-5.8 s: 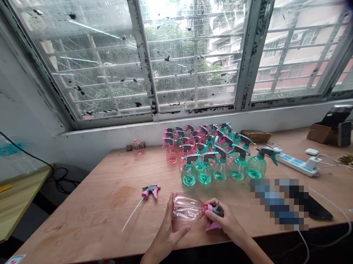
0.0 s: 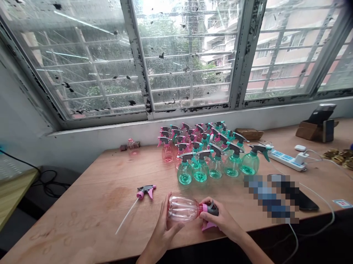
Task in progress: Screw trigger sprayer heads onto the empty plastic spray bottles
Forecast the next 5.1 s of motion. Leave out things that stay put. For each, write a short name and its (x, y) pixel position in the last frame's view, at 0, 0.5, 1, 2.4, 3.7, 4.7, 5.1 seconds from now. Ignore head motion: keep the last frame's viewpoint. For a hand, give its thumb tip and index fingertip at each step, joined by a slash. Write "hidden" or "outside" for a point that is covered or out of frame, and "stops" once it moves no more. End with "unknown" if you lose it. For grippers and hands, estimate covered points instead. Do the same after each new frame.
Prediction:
left hand: (181, 221)/(170, 194) (182, 223)/(167, 194) (182, 224)/(168, 194) (181, 222)/(169, 194) (183, 227)/(168, 194) stops

